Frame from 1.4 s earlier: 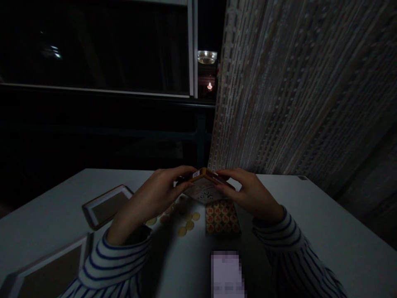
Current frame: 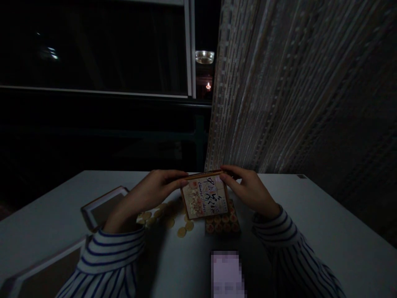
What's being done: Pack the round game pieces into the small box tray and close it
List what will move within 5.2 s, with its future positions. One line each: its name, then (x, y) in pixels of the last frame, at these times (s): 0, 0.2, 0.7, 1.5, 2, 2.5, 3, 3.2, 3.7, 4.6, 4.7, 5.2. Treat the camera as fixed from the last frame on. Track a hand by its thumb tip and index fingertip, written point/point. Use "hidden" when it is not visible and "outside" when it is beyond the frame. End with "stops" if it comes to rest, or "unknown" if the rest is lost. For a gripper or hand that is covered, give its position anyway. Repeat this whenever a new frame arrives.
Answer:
Chinese chess box lid: (205, 195) (207, 195) (211, 199) (203, 183) (205, 187) (205, 191) (206, 191) (206, 187) (205, 177) (224, 177) (224, 177) (221, 174)
left hand: (187, 182)/(193, 177) (190, 184)/(196, 180) (203, 187)/(208, 173) (188, 175)/(185, 152) (190, 183)/(193, 164) (193, 186)/(195, 167) (194, 184)/(197, 169) (193, 180)/(195, 165) (192, 175)/(187, 153) (208, 198)/(209, 176) (209, 196)/(209, 175) (208, 173)/(204, 164)
right hand: (223, 176)/(218, 168) (222, 177)/(218, 167) (215, 180)/(212, 170) (224, 172)/(222, 158) (222, 177)/(218, 165) (222, 179)/(217, 166) (221, 179)/(217, 167) (222, 178)/(221, 160) (223, 180)/(222, 162) (240, 196)/(242, 166) (240, 197)/(242, 166) (240, 181)/(236, 174)

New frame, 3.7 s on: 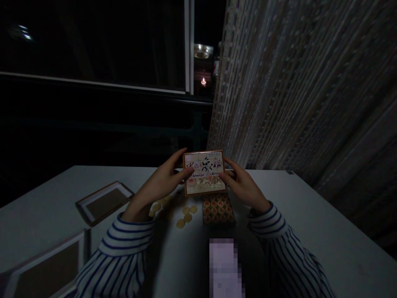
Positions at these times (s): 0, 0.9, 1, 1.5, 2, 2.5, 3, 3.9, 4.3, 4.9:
Chinese chess box lid: (205, 172) (223, 172) (223, 172) (219, 169) (218, 176) (218, 180) (219, 175) (218, 182) stops
left hand: (192, 170)/(188, 150) (208, 191)/(208, 171) (209, 189)/(208, 170) (208, 168)/(204, 161) (204, 165)/(202, 162) (206, 164)/(205, 164) (207, 166)/(205, 162) (208, 175)/(208, 174) (207, 176)/(207, 176) (208, 179)/(207, 179)
right hand: (221, 175)/(220, 159) (237, 189)/(238, 162) (237, 189)/(238, 162) (236, 175)/(232, 169) (235, 168)/(229, 174) (235, 167)/(227, 171) (236, 169)/(228, 165) (233, 175)/(228, 177) (232, 177)/(228, 179) (233, 179)/(229, 181)

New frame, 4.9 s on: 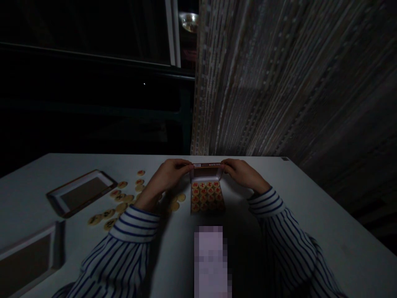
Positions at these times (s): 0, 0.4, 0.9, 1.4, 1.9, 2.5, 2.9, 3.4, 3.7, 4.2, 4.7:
Chinese chess box lid: (206, 172) (207, 172) (207, 172) (208, 173) (208, 178) (208, 184) (209, 188) stops
left hand: (194, 166)/(195, 166) (196, 169)/(195, 168) (195, 169)/(194, 171) (195, 173)/(195, 173) (196, 179)/(194, 177) (196, 186)/(193, 180) (195, 190)/(193, 183) (198, 204)/(189, 182) (198, 226)/(183, 190) (199, 245)/(189, 199) (192, 205)/(186, 186)
right hand: (222, 166)/(219, 168) (222, 167)/(219, 170) (222, 169)/(219, 170) (222, 174)/(221, 174) (222, 180)/(222, 178) (223, 188)/(223, 181) (224, 192)/(224, 183) (224, 194)/(223, 186) stops

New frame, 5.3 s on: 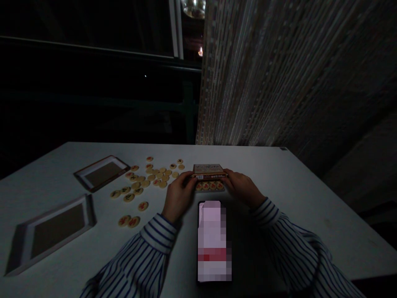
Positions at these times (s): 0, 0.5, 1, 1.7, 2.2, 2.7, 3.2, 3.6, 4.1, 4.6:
left hand: (196, 178)/(196, 173) (196, 181)/(196, 178) (196, 184)/(196, 179) (196, 188)/(199, 183) (196, 189)/(200, 185) (196, 190)/(200, 187) (196, 190)/(199, 188) (195, 190)/(199, 187) (203, 181)/(201, 178) (206, 176)/(203, 167)
right hand: (223, 180)/(222, 172) (223, 184)/(222, 176) (223, 188)/(223, 179) (225, 191)/(223, 184) (225, 191)/(222, 186) (225, 192)/(222, 188) (225, 192)/(222, 189) (225, 193)/(221, 190) (224, 191)/(220, 187) (220, 184)/(218, 179)

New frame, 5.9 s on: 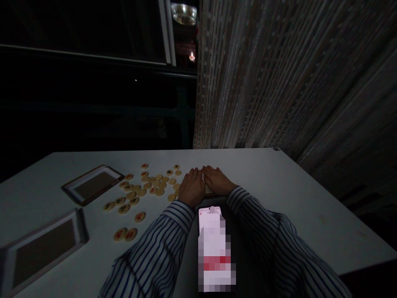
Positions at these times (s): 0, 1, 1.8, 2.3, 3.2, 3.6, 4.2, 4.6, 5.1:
left hand: (202, 180)/(202, 171) (204, 187)/(201, 177) (202, 187)/(200, 186) (198, 185)/(197, 179) (199, 183)/(196, 178) (200, 181)/(194, 176) (200, 180)/(196, 176) stops
right hand: (205, 179)/(201, 170) (212, 184)/(212, 172) (217, 185)/(215, 176) (221, 183)/(216, 181) (223, 182)/(219, 183) (223, 182)/(220, 182) (224, 182)/(220, 180) (224, 182)/(221, 180) (224, 180)/(221, 177)

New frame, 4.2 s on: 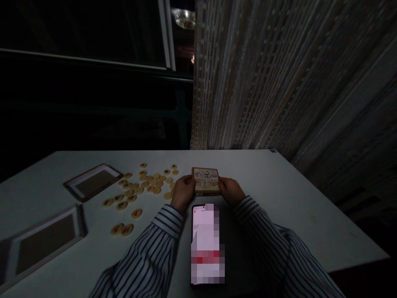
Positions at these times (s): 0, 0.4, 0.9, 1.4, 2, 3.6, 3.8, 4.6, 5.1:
left hand: (196, 179)/(193, 176) (197, 179)/(195, 176) (197, 180)/(194, 176) (200, 181)/(198, 174) (199, 179)/(203, 178) (196, 174)/(201, 176) (193, 172)/(197, 173) (200, 181)/(202, 176) (203, 181)/(203, 175)
right hand: (219, 182)/(216, 180) (219, 182)/(216, 180) (220, 180)/(217, 177) (222, 174)/(221, 173) (222, 176)/(220, 173) (221, 171)/(216, 174) (218, 177)/(214, 179) (221, 176)/(217, 178) (225, 171)/(220, 173)

